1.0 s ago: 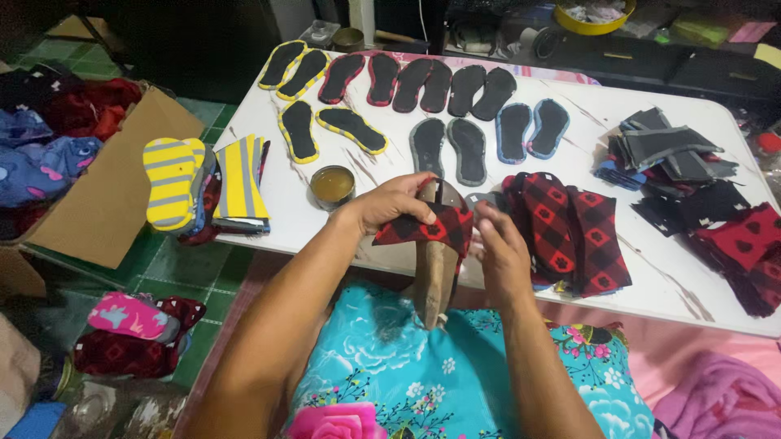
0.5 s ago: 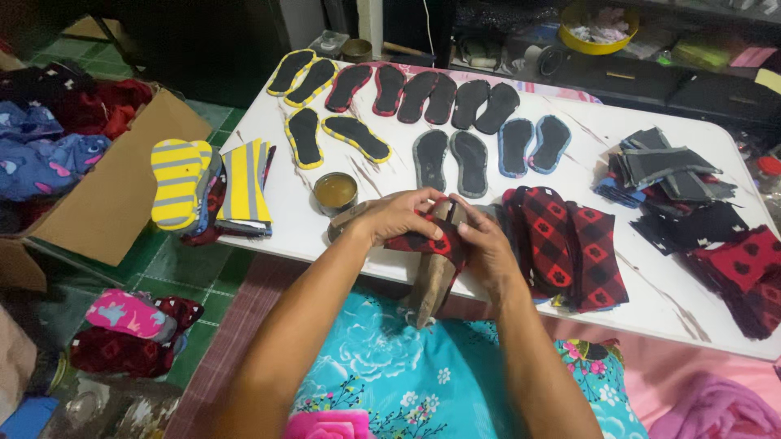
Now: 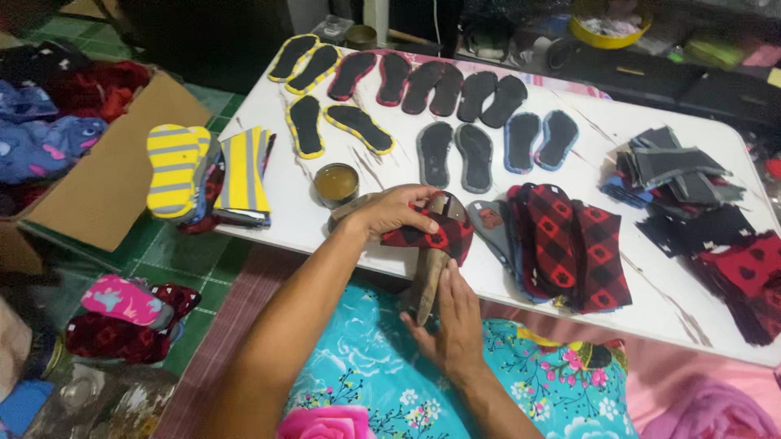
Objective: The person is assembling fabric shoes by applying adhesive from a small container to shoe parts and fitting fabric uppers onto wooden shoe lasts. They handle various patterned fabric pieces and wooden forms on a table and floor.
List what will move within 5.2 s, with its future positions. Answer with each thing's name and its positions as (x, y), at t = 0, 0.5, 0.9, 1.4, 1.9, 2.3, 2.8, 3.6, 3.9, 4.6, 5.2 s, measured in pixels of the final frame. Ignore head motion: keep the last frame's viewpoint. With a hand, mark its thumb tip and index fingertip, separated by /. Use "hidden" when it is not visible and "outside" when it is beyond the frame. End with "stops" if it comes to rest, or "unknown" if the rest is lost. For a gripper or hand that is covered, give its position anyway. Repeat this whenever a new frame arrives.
wooden shoe last with red plaid fabric upper and gray sole: (434, 254) (434, 255) (437, 253) (437, 257) (438, 257) (438, 256) (442, 259) (447, 257) (451, 256) (469, 263) (440, 255)
left hand: (431, 229)/(448, 202) (434, 228)/(450, 200) (433, 228)/(449, 197) (435, 235)/(447, 199) (418, 217)/(422, 223) (419, 214)/(426, 220) (427, 212)/(438, 219) (441, 216)/(446, 214) (428, 230)/(435, 232) (450, 241)/(461, 238) (426, 232)/(454, 243)
right hand: (404, 316)/(446, 270) (409, 320)/(448, 270) (413, 321)/(448, 271) (459, 207)/(446, 198) (467, 205)/(449, 200) (475, 214)/(453, 201) (460, 217)/(454, 199) (465, 211)/(461, 197) (482, 208)/(473, 194) (506, 213)/(492, 201) (472, 201)/(463, 186)

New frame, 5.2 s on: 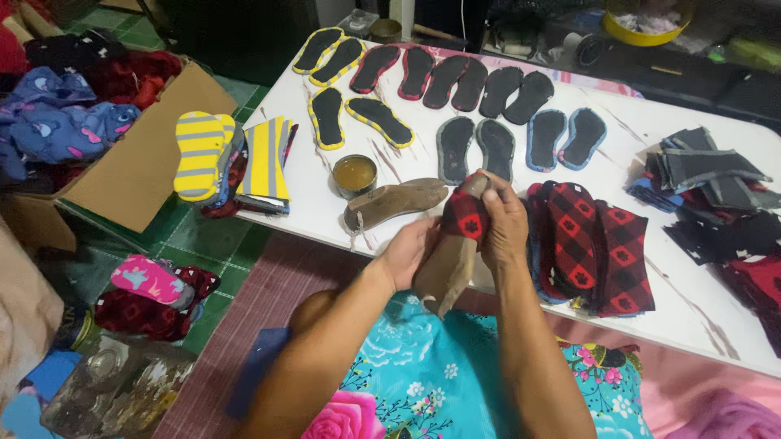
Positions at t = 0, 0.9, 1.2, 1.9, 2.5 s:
wooden shoe last with red plaid fabric upper and gray sole: (454, 244) (460, 225) (460, 229) (422, 215) (404, 215)
left hand: (441, 220)/(469, 233) (427, 192)/(449, 194) (442, 198)/(457, 189) (405, 186)/(431, 188) (353, 176)/(408, 173)
right hand: (489, 190)/(481, 175) (504, 195)/(477, 190) (493, 191)/(472, 187) (440, 190)/(450, 161) (449, 220)/(478, 202)

